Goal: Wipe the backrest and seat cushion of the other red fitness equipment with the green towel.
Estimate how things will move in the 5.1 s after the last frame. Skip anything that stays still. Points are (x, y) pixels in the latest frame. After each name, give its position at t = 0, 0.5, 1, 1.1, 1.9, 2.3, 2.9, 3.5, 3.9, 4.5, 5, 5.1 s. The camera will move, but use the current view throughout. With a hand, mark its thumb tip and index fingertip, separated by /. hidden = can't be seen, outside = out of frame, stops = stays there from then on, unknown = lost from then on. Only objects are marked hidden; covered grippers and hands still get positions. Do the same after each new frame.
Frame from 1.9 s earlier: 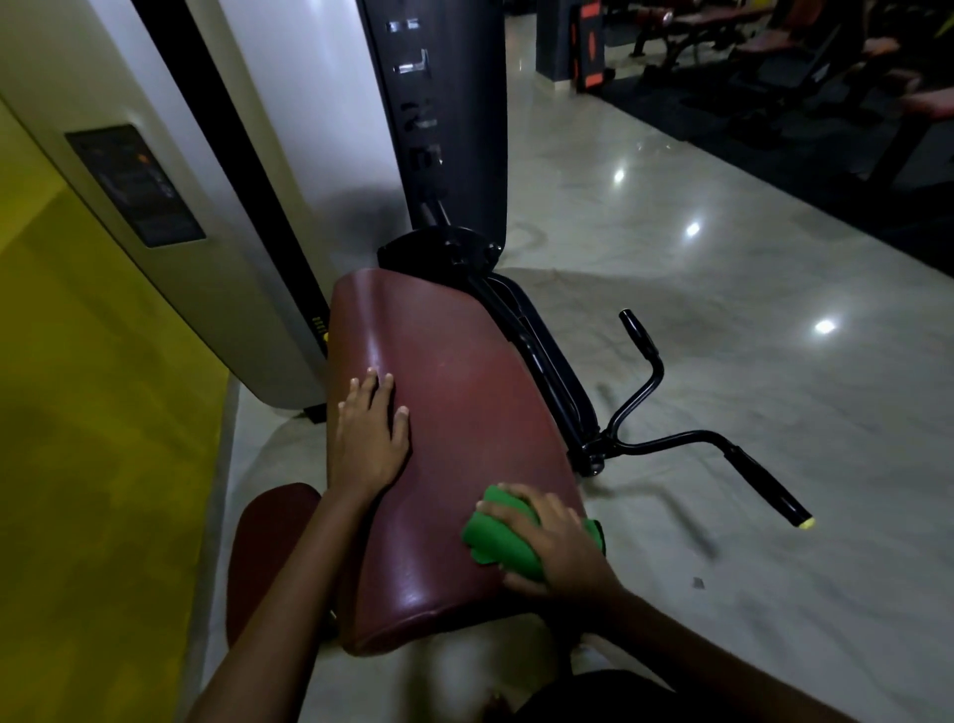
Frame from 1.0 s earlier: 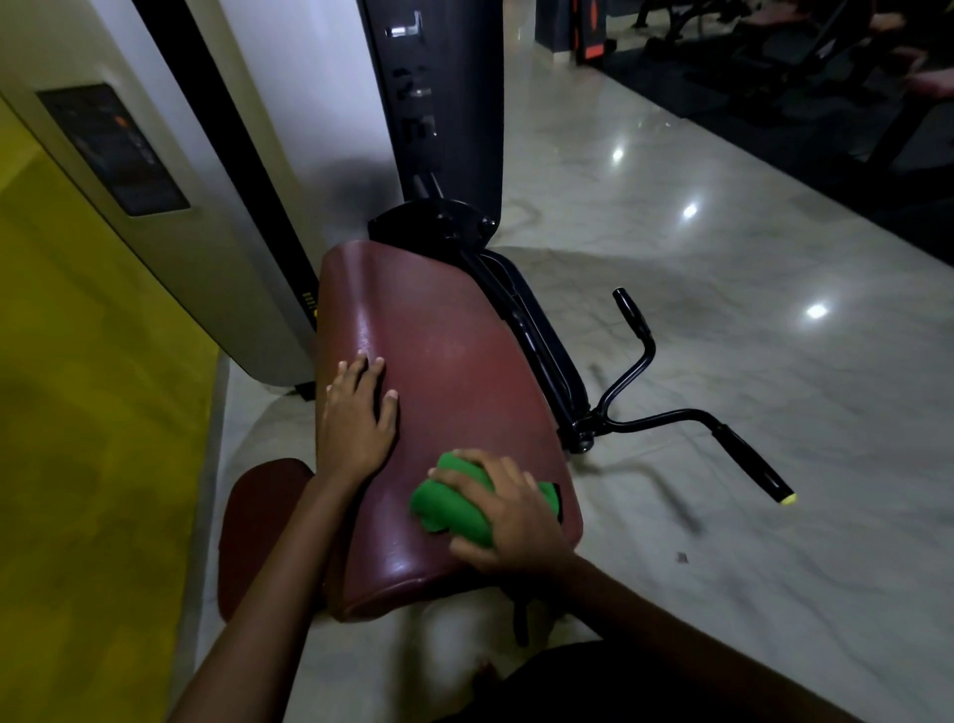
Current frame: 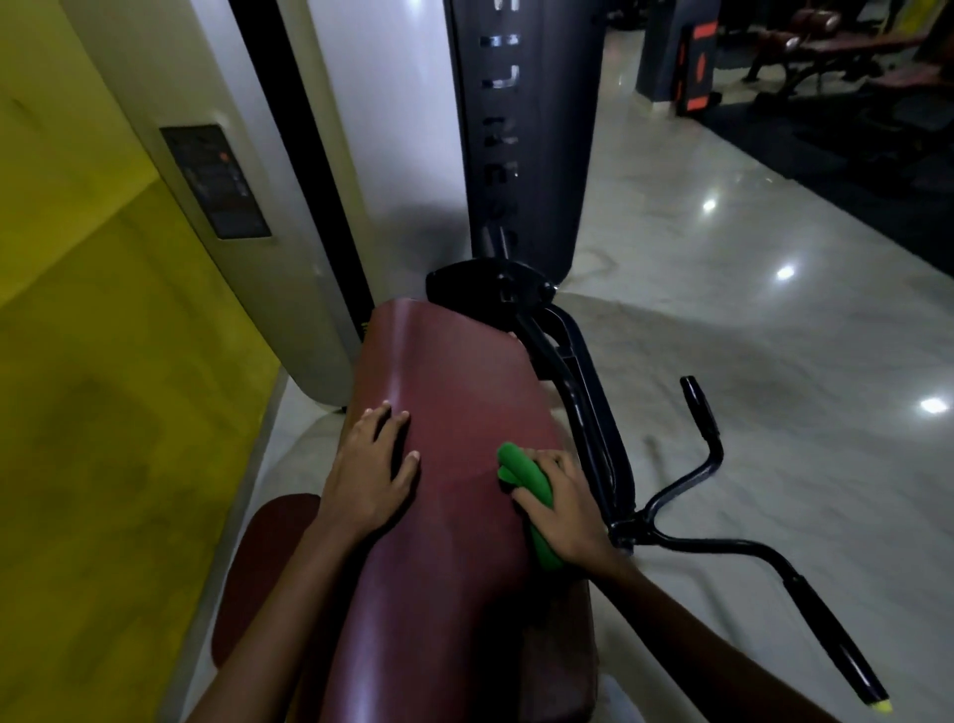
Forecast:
green towel: (531, 499) (483, 317) (458, 313) (483, 322) (527, 345) (534, 362) (557, 417) (578, 490) (579, 501) (599, 581) (608, 622) (606, 628)
left hand: (416, 441)/(402, 404) (435, 333)/(407, 317) (430, 331)/(413, 315) (429, 331)/(413, 313) (470, 349)/(450, 327) (495, 364)/(478, 343) (510, 412)/(495, 393) (534, 436)/(519, 396) (532, 450)/(525, 401) (532, 488)/(545, 439) (540, 547)/(568, 500) (535, 550)/(567, 506)
right hand: (510, 480)/(512, 445) (465, 311)/(462, 299) (441, 302)/(445, 319) (463, 311)/(468, 329) (512, 330)/(510, 337) (521, 339)/(518, 345) (541, 393)/(541, 405) (561, 450)/(562, 461) (561, 464)/(566, 480) (579, 534)/(582, 545) (582, 568)/(587, 585) (586, 569)/(591, 589)

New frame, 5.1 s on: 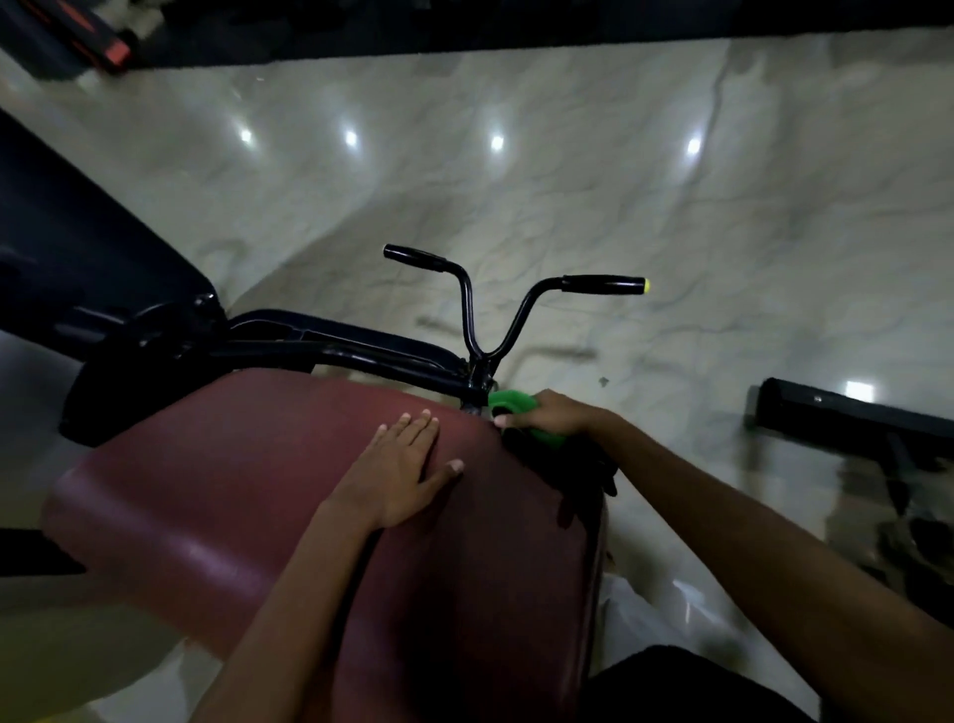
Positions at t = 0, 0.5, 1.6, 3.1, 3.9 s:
green towel: (543, 429) (612, 477) (609, 684) outside outside
left hand: (458, 458)/(435, 407) (482, 502)/(478, 442) (500, 578)/(506, 501) (423, 721)/(449, 611) outside/(347, 600)
right hand: (494, 420)/(510, 426) (567, 445)/(597, 451) (569, 620)/(599, 598) outside outside

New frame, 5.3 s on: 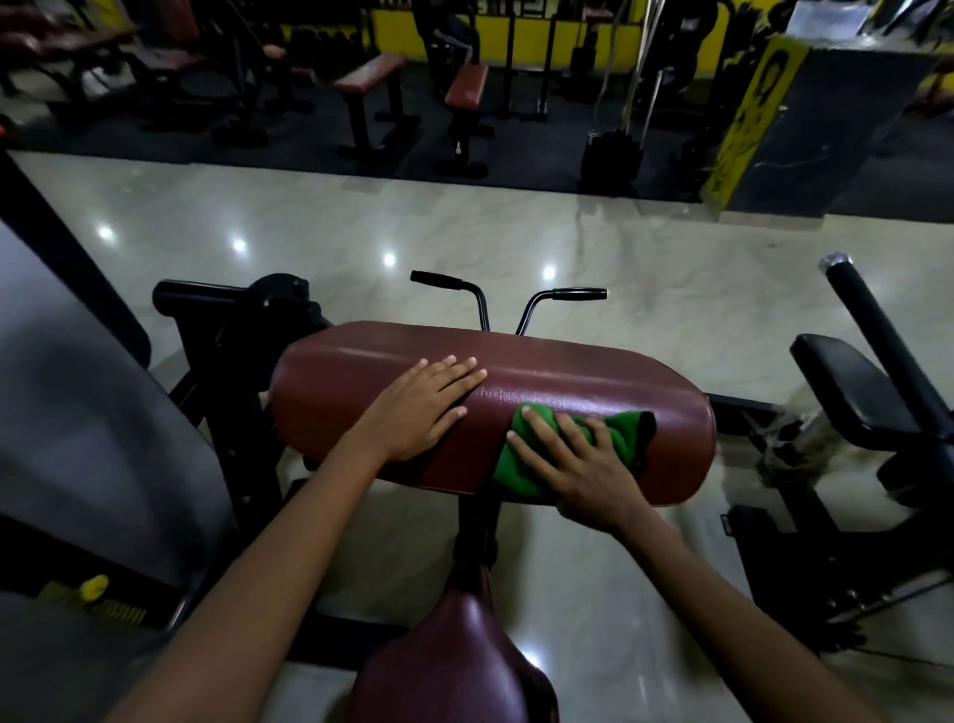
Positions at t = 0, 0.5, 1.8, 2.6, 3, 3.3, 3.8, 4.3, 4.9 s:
green towel: (568, 450) (511, 433) (430, 431) (355, 453) (338, 435) (323, 405) (303, 394) (295, 404) (288, 371)
left hand: (463, 406)/(479, 368) (409, 388)/(431, 353) (338, 365)/(380, 344) (341, 364)/(376, 342) (336, 354)/(371, 341) (327, 351)/(356, 340) (312, 340)/(341, 332) (287, 333)/(318, 332) (220, 349)/(210, 305)
right hand: (550, 469)/(520, 416) (492, 447)/(474, 393) (409, 451)/(392, 392) (329, 480)/(336, 403) (314, 463)/(312, 387) (304, 433)/(318, 351) (273, 428)/(282, 354) (275, 442)/(266, 365) (253, 389)/(270, 343)

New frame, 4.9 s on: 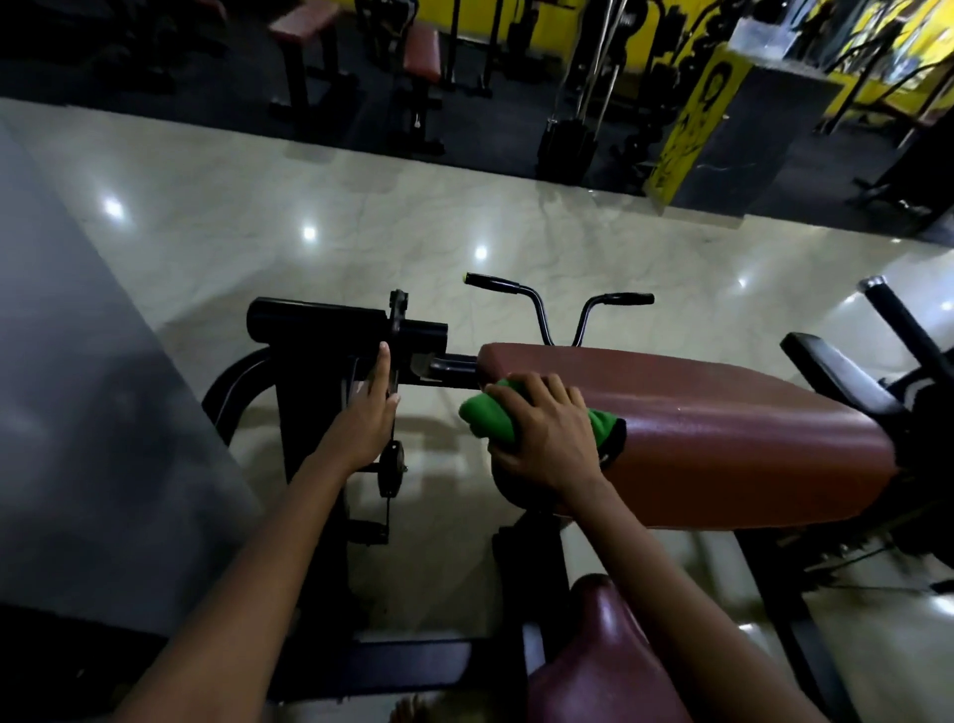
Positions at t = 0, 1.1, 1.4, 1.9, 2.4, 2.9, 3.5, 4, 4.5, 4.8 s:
green towel: (534, 425) (537, 458) (577, 476) (577, 489) (571, 524) (573, 534) (614, 537) (693, 539) (720, 543) (776, 534)
left hand: (398, 393)/(384, 341) (426, 387)/(418, 340) (550, 424)/(564, 390) (558, 424)/(571, 384) (617, 434)/(638, 401) (620, 441)/(654, 415) (689, 471)/(708, 425) (740, 473)/(750, 417) (776, 470)/(772, 414) (786, 472)/(781, 414)
right hand: (492, 447)/(496, 391) (494, 496)/(482, 474) (541, 519)/(507, 491) (544, 516)/(523, 484) (594, 499)/(633, 524) (619, 522)/(590, 526) (664, 523)/(648, 530) (731, 528)/(709, 523) (789, 528)/(733, 506) (846, 536)/(801, 506)

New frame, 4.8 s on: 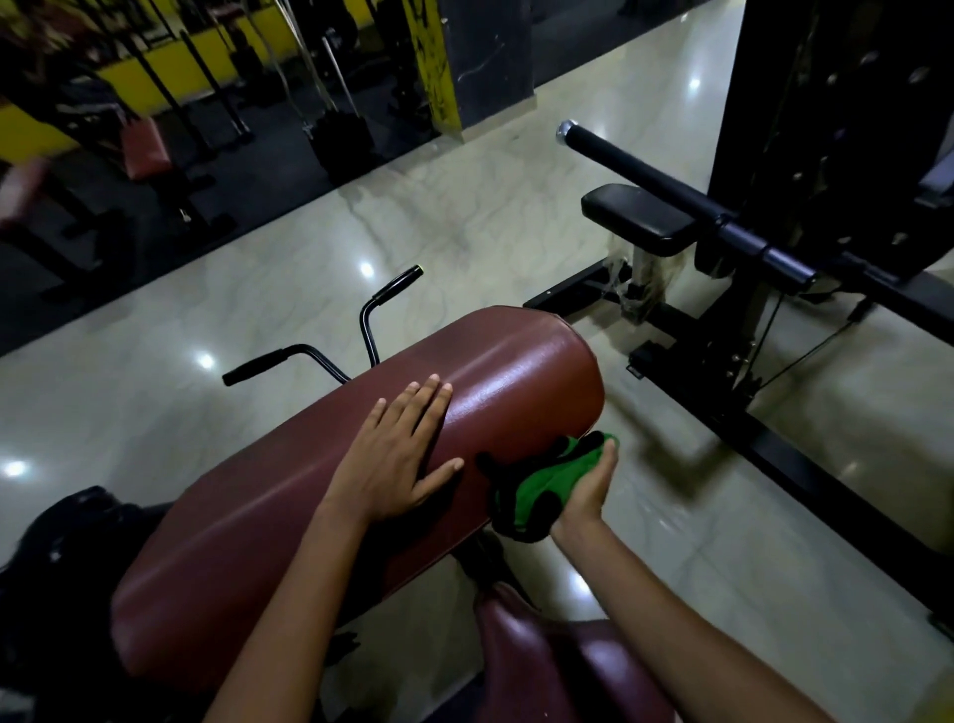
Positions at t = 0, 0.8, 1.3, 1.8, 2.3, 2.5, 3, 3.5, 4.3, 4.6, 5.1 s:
green towel: (547, 483) (608, 413) (589, 352) (569, 331) (564, 324) (559, 320) (492, 358) (502, 360) (578, 685) (566, 653) (627, 651)
left hand: (461, 457)/(442, 389) (525, 409)/(486, 359) (525, 407)/(483, 357) (524, 407)/(482, 357) (524, 409)/(484, 359) (521, 410)/(488, 356) (418, 459)/(402, 400) (427, 461)/(405, 398) (493, 674)/(494, 637) (495, 678)/(496, 628) (520, 690)/(516, 631)
right hand: (605, 440)/(560, 434) (618, 358)/(603, 383) (573, 323)/(579, 320) (533, 302)/(553, 307) (518, 315)/(548, 297) (517, 327)/(550, 281) (451, 387)/(475, 337) (469, 377)/(488, 333) (544, 711)/(556, 653) (536, 666)/(549, 620) (591, 655)/(613, 619)

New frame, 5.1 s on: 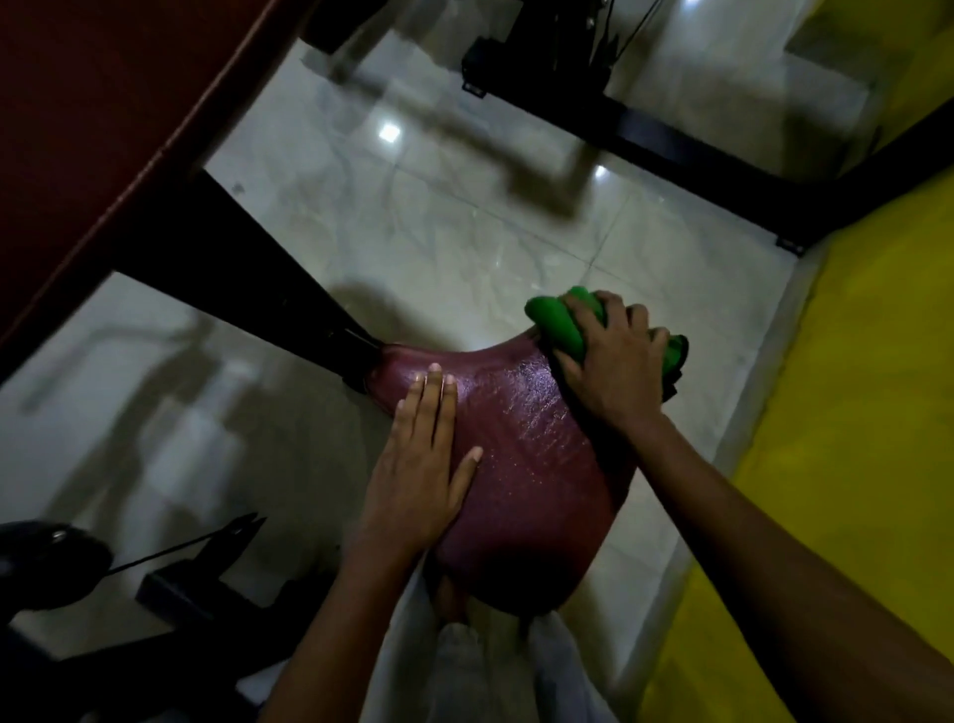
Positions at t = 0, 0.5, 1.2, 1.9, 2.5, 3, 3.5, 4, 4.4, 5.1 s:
green towel: (595, 331) (608, 334) (588, 343) (533, 371) (521, 381) (476, 404) (453, 403) (469, 525) (466, 512) (534, 614)
left hand: (477, 443)/(443, 380) (477, 443)/(443, 380) (475, 444)/(440, 379) (499, 439)/(447, 393) (549, 448)/(492, 478) (571, 424)/(532, 464) (568, 424)/(542, 469) (569, 422)/(562, 479) stops
right hand: (551, 360)/(566, 305) (570, 353)/(585, 301) (552, 374)/(557, 315) (531, 428)/(484, 373) (548, 418)/(480, 405) (512, 425)/(447, 436) (498, 398)/(449, 447) (518, 530)/(497, 589) (514, 498)/(499, 555) (583, 602)/(569, 646)

